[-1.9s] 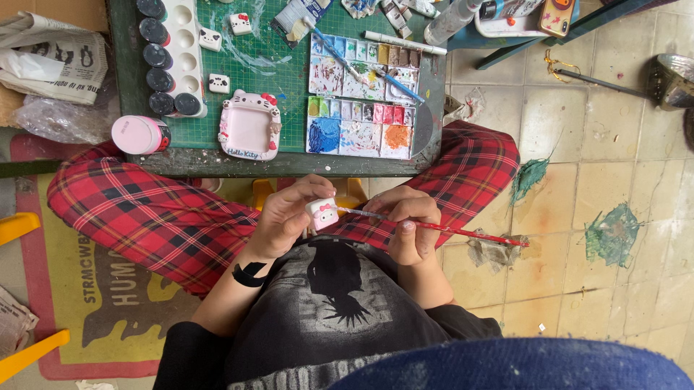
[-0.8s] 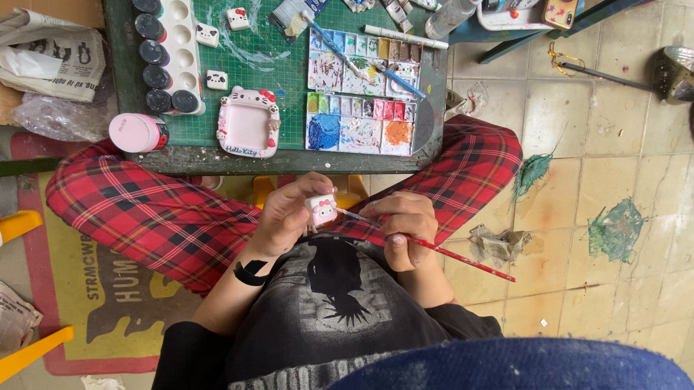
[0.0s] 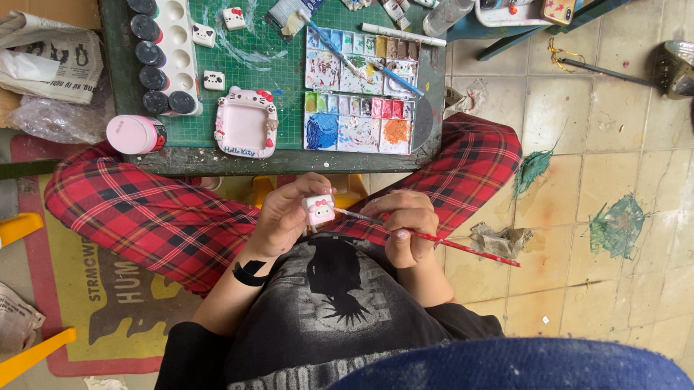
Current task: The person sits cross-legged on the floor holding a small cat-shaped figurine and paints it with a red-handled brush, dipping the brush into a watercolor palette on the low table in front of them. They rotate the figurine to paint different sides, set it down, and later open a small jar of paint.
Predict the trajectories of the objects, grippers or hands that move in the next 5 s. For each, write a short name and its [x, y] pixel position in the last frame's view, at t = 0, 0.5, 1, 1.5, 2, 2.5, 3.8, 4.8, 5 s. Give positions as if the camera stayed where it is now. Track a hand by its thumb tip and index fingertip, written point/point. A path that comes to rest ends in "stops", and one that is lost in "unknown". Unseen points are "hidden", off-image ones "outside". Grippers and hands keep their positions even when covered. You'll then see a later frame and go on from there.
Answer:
small pink and white cat figurine: [319, 210] [327, 212] [330, 213] [331, 213] [290, 182] [297, 178] [328, 199] stops
red-handled paintbrush: [427, 237] [438, 218] [438, 212] [439, 222] [433, 121] [432, 125] [429, 172] [430, 189] [430, 190]
left hand: [303, 211]/[324, 193] [317, 225]/[317, 182] [321, 227]/[319, 181] [323, 229]/[320, 181] [288, 196]/[268, 158] [296, 193]/[272, 164] [325, 211]/[307, 192] stops
right hand: [398, 225]/[390, 219] [409, 217]/[405, 205] [404, 212]/[400, 204] [405, 214]/[402, 202] [407, 96]/[404, 99] [399, 96]/[400, 97] [384, 178]/[382, 175] [387, 188]/[387, 183] [394, 188]/[390, 183]

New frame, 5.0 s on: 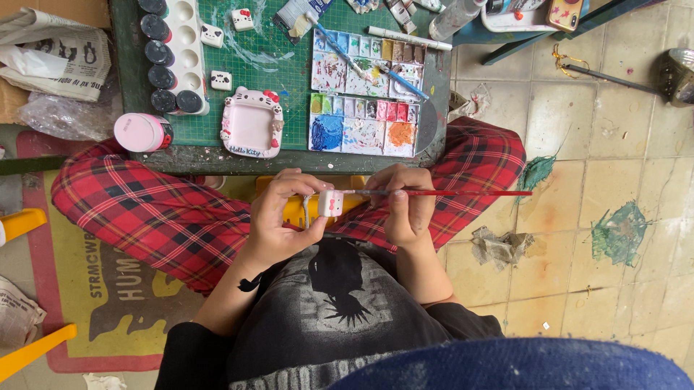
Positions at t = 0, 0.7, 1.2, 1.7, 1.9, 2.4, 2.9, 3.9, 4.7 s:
red-handled paintbrush: [434, 193] [431, 195] [430, 194] [432, 196] [433, 198] [436, 196] [426, 165] [433, 186] [430, 182]
right hand: [398, 191]/[394, 185] [393, 194]/[388, 190] [393, 193]/[388, 189] [391, 197]/[389, 191] [393, 198]/[388, 193] [396, 194]/[394, 186] [386, 170]/[386, 171] [382, 189]/[382, 191] [389, 189]/[386, 187]

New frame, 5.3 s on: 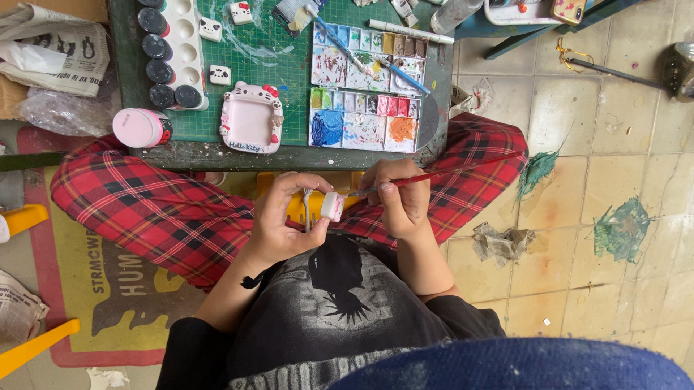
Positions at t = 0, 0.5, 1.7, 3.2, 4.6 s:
red-handled paintbrush: [429, 175] [433, 178] [431, 180] [418, 230] [441, 190]
left hand: [328, 218]/[313, 181] [323, 218]/[316, 177] [316, 214]/[316, 177] [319, 208]/[308, 171] [313, 206]/[305, 170]
right hand: [386, 184]/[382, 182] [391, 192]/[385, 187] [392, 191]/[384, 188] [360, 206]/[365, 200] [401, 193]/[397, 184]

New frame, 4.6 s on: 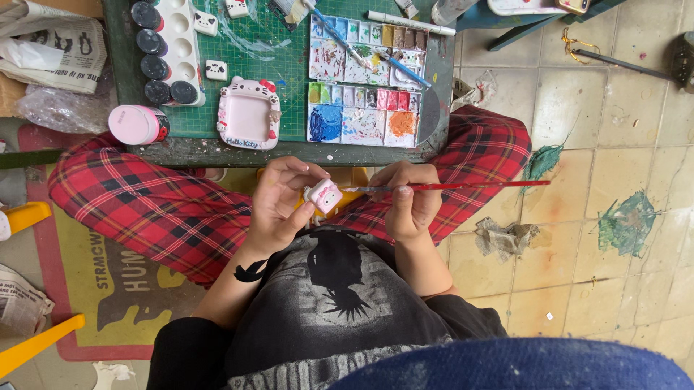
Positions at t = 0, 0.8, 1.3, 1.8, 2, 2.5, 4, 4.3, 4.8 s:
small pink and white cat figurine: [324, 196] [323, 192] [323, 191] [321, 183] stops
red-handled paintbrush: [442, 186] [439, 203] [424, 210] [433, 215] [420, 222] [417, 218] [409, 235] [405, 239] [412, 238]
left hand: [313, 202]/[305, 166] [317, 204]/[299, 171] [318, 204]/[295, 176] [319, 198]/[290, 171] [316, 194]/[288, 168] [326, 188]/[289, 184] [328, 193]/[289, 197] [328, 195]/[287, 196] [323, 192]/[300, 213]
right hand: [401, 189]/[398, 180] [395, 196]/[390, 192] [383, 207]/[380, 201] [391, 206]/[387, 204] [376, 205]/[372, 202] [382, 207]/[381, 201] [366, 214]/[364, 206] [362, 214]/[360, 208] [369, 216]/[368, 207]

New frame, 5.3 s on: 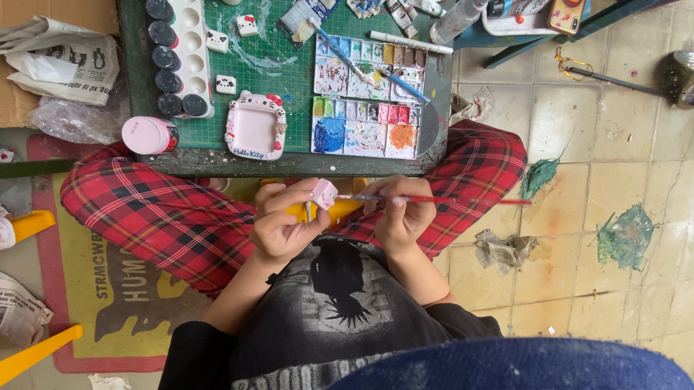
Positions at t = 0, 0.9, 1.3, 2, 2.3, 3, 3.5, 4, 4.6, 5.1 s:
red-handled paintbrush: [432, 199] [433, 175] [429, 174] [429, 191] [434, 197] [437, 198] [442, 195] [431, 177] [441, 169] [440, 163]
left hand: [327, 206]/[294, 214] [328, 209]/[294, 219] [329, 209]/[296, 222] [327, 209]/[292, 219] [328, 209]/[295, 220] [327, 208]/[298, 218] [328, 208]/[295, 218] [324, 212]/[309, 232] stops
right hand: [396, 198]/[391, 190] [395, 177]/[388, 176] [395, 172]/[389, 174] [399, 189]/[386, 184] [397, 191]/[385, 186] [400, 193]/[387, 188] [402, 188]/[388, 186] [391, 180]/[386, 181] [391, 175]/[386, 181] [399, 166]/[392, 170]

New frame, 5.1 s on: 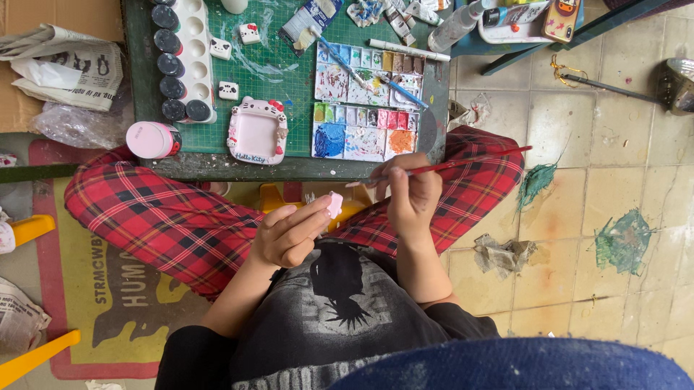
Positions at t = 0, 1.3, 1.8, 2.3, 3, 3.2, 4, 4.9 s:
small pink and white cat figurine: [334, 205] [309, 200] [313, 193] [315, 186] [314, 185] [314, 185] [316, 184] [322, 187]
red-handled paintbrush: [438, 167] [429, 202] [412, 198] [411, 226] [407, 219] [412, 212] [409, 206] [418, 208]
left hand: [326, 217]/[311, 236] [301, 213]/[280, 187] [302, 206]/[293, 183] [313, 202]/[282, 188] [317, 200]/[275, 194] [319, 200]/[276, 195] [321, 198]/[276, 198] [316, 201]/[284, 186]
right hand: [398, 170]/[392, 174] [403, 198]/[404, 193] [377, 195]/[380, 192] [375, 210]/[381, 207] [370, 205]/[375, 202] [375, 201]/[380, 199] [380, 195]/[385, 191] [391, 193]/[392, 188]

